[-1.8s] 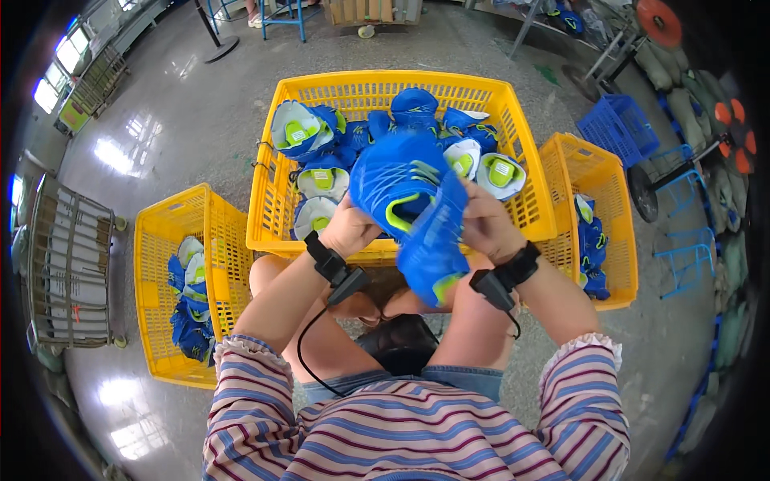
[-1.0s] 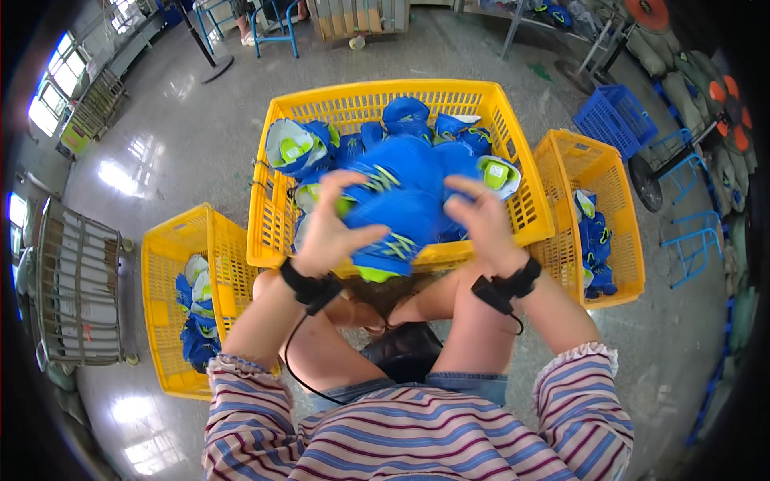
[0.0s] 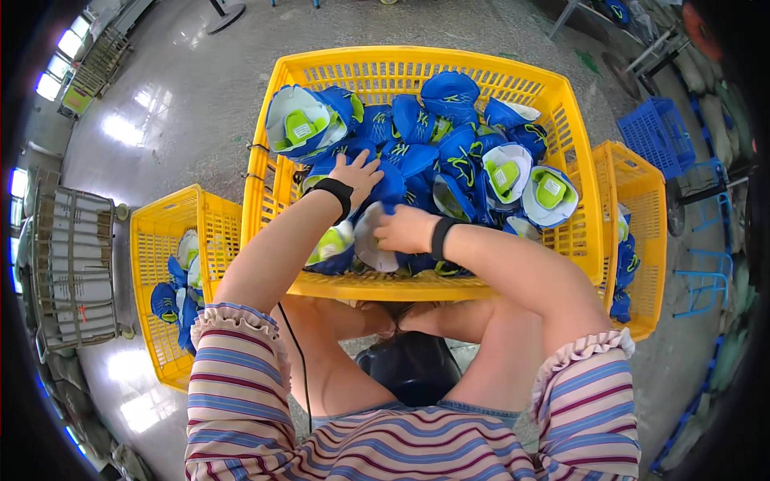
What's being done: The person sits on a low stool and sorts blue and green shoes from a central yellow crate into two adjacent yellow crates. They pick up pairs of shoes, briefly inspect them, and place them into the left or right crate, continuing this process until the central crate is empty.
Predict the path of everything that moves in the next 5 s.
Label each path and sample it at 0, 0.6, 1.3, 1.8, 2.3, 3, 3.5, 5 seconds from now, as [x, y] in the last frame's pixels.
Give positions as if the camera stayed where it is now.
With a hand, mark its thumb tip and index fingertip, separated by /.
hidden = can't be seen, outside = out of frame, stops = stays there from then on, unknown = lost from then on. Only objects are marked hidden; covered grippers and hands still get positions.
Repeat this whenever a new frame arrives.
blue and green shoe: [383, 237] [499, 193] [533, 238] [644, 253] [633, 231] hidden hidden hidden
blue and green shoe: hidden [394, 152] [418, 143] [396, 142] stops
blue and green shoe: hidden hidden hidden [346, 206] [359, 194] [481, 205] [401, 203] hidden
blue and green shoe: [330, 245] hidden hidden hidden hidden [508, 361] [505, 392] hidden
left hand: [361, 189]/[380, 169] [373, 183]/[377, 172] [476, 202]/[475, 179] [325, 246]/[339, 193] [352, 198]/[373, 165] [384, 226]/[429, 208] [350, 202]/[375, 168] [321, 164]/[325, 130]
right hand: [397, 246]/[393, 244] [530, 216]/[507, 184] [581, 275]/[542, 217] [674, 270]/[665, 260] [615, 278]/[618, 241] [494, 282]/[534, 233] [489, 322]/[512, 302] [583, 243]/[585, 224]

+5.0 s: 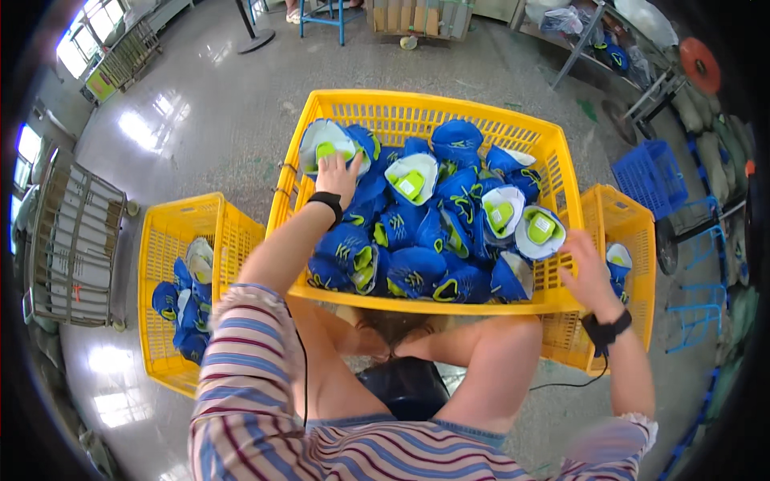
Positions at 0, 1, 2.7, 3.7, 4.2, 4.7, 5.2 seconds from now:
blue and green shoe: [411, 178] [411, 178] [411, 178] [408, 169] [509, 218] [536, 235] [546, 209]
blue and green shoe: [327, 147] [407, 191] [373, 151] hidden hidden hidden hidden
blue and green shoe: hidden [568, 259] [619, 251] [619, 251] hidden hidden hidden
blue and green shoe: hidden hidden hidden [429, 232] [430, 230] [431, 227] [510, 239]
left hand: [346, 190]/[354, 160] [387, 205]/[424, 190] [356, 151]/[361, 155] [416, 197]/[410, 182] [475, 209]/[484, 196] [427, 241]/[428, 232] [485, 212]/[481, 209]
right hand: [572, 273]/[574, 256] [590, 260]/[556, 241] [615, 264]/[625, 240] [635, 276]/[642, 257] [526, 217]/[521, 199] [547, 247]/[546, 224] [544, 225]/[539, 209]

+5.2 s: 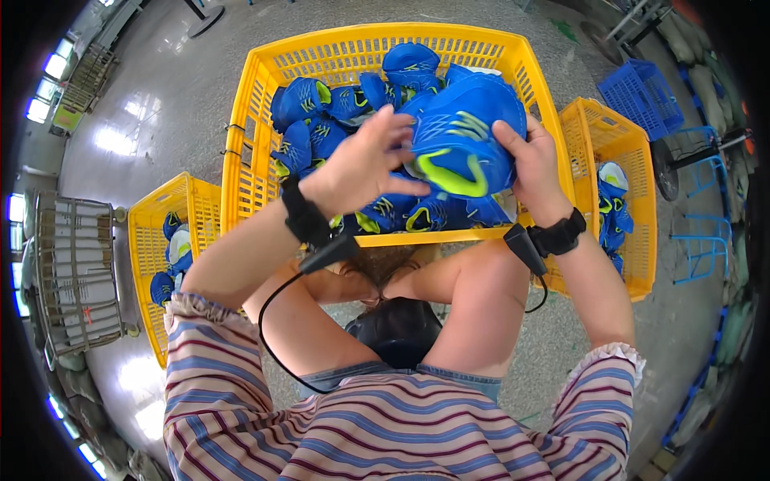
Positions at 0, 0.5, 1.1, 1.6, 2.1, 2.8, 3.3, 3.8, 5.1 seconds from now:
blue and green shoe: [487, 108] [643, 173] hidden hidden hidden hidden hidden hidden hidden
blue and green shoe: [455, 150] [141, 215] [179, 213] hidden hidden hidden hidden hidden hidden
blue and green shoe: hidden [360, 158] [368, 157] [386, 124] [303, 119] hidden hidden hidden hidden
blue and green shoe: hidden [380, 200] [383, 200] [383, 159] [533, 86] hidden hidden hidden hidden
blue and green shoe: hidden [430, 207] [430, 207] [430, 207] [430, 207] [431, 204] [408, 156] [382, 126] [369, 153]
blue and green shoe: [490, 198] [490, 198] [490, 198] [490, 198] [490, 198] [487, 205] [483, 178] [518, 184] [661, 233]
left hand: [410, 123]/[417, 124] [150, 209]/[139, 204] [361, 162]/[373, 137] [380, 143]/[387, 124] [284, 160]/[273, 130] [416, 205]/[413, 182] [396, 165]/[399, 161] [339, 127]/[354, 121] [343, 150]/[342, 139]
right hand: [492, 128]/[485, 112] [647, 183]/[650, 163] [398, 189]/[395, 169] [408, 159]/[405, 142] [543, 116]/[539, 104] [476, 196]/[474, 187] [505, 188]/[500, 178] [563, 174]/[535, 144] [675, 226]/[668, 218]

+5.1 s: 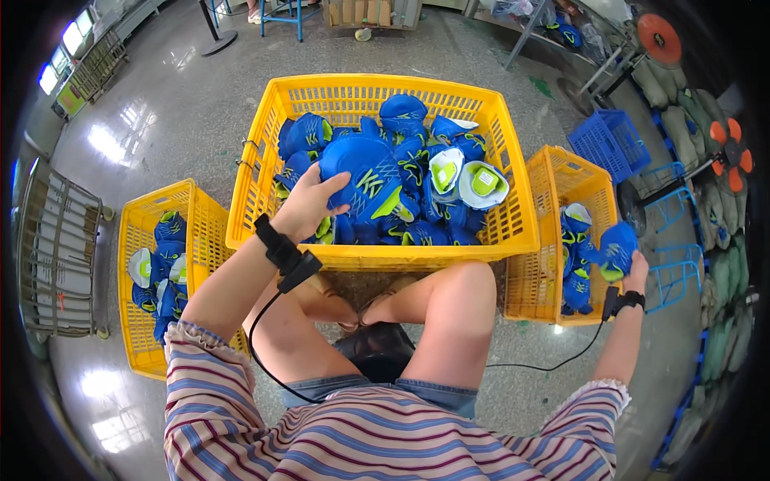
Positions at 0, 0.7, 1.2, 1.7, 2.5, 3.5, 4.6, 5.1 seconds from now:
blue and green shoe: [363, 177] [114, 227] [142, 292] [142, 292] [142, 292] hidden hidden hidden
blue and green shoe: hidden [312, 172] [312, 172] [312, 179] [349, 172] [288, 131] hidden hidden
blue and green shoe: hidden [403, 232] [399, 227] [402, 230] [460, 119] [366, 175] [581, 295] hidden
left hand: [346, 170]/[343, 163] [142, 226]/[131, 214] [312, 191]/[307, 163] [310, 198]/[304, 177] [330, 131]/[329, 153] [295, 151]/[296, 125] [244, 227]/[245, 226] [271, 216]/[272, 213]
right hand: [629, 241]/[623, 236] [415, 222]/[412, 215] [392, 231]/[389, 223] [401, 224]/[397, 218] [483, 131]/[483, 112] [397, 161]/[376, 132] [599, 190]/[599, 181] [443, 197]/[434, 189]

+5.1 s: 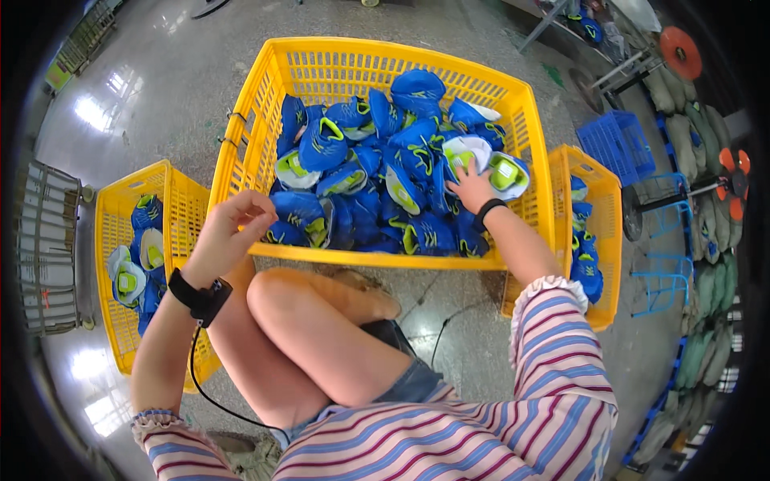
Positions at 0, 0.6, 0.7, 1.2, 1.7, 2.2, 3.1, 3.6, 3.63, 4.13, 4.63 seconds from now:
blue and green shoe: [466, 156] [450, 177] [454, 180] [438, 228] [389, 160] [411, 127] [374, 156] [168, 165] [156, 170] [147, 237] [147, 237]
blue and green shoe: [507, 176] [507, 176] [507, 176] [507, 176] [482, 176] [446, 177] [441, 179] [622, 243] [616, 247] hidden hidden
blue and green shoe: hidden hidden hidden hidden hidden hidden hidden hidden hidden [345, 182] [339, 149]
left hand: [271, 219]/[273, 215] [356, 207]/[360, 195] [322, 217]/[329, 205] [308, 216]/[316, 205] [358, 136]/[401, 131] [336, 156]/[338, 132] [353, 163]/[358, 143] [140, 184]/[142, 170] [127, 191]/[129, 179] [156, 237]/[152, 215] [334, 212]/[321, 153]
right hand: [461, 192]/[452, 182] [474, 220]/[451, 181] [461, 208]/[450, 177] [461, 200]/[464, 177] [434, 209]/[443, 172] [419, 123]/[412, 108] [483, 163]/[450, 138] [649, 228]/[654, 221] [647, 219]/[651, 211] [358, 191]/[348, 165] [377, 151]/[365, 127]

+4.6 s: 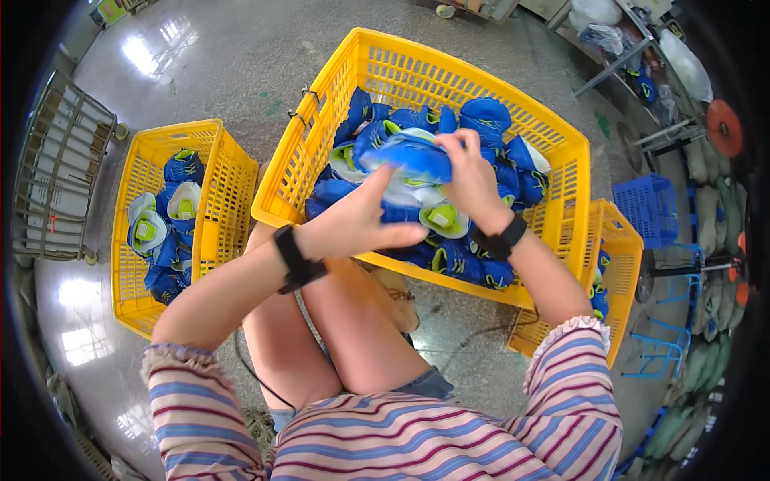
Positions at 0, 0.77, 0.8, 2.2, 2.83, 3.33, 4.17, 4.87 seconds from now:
blue and green shoe: [409, 159] [276, 110] [281, 114] [237, 115] [210, 110] [164, 174] hidden hidden
blue and green shoe: [384, 144] [384, 144] [381, 146] [265, 165] [241, 152] [164, 189] hidden hidden
blue and green shoe: hidden [351, 161] [351, 161] [353, 167] [628, 270] hidden hidden hidden
blue and green shoe: [443, 219] [443, 219] [443, 219] [443, 219] [443, 219] [444, 203] [371, 162] [382, 116]
left hand: [409, 226]/[403, 163] [264, 134]/[267, 122] [263, 139]/[265, 125] [237, 163]/[227, 142] [209, 163]/[219, 147] [167, 187]/[163, 157] [364, 167]/[358, 150] [388, 172]/[383, 134]
right hand: [445, 171]/[440, 145] [413, 170]/[412, 148] [399, 160]/[401, 136] [381, 160]/[365, 134] [642, 260]/[655, 229] [459, 191]/[457, 183] [483, 171]/[489, 135] [466, 146]/[483, 135]

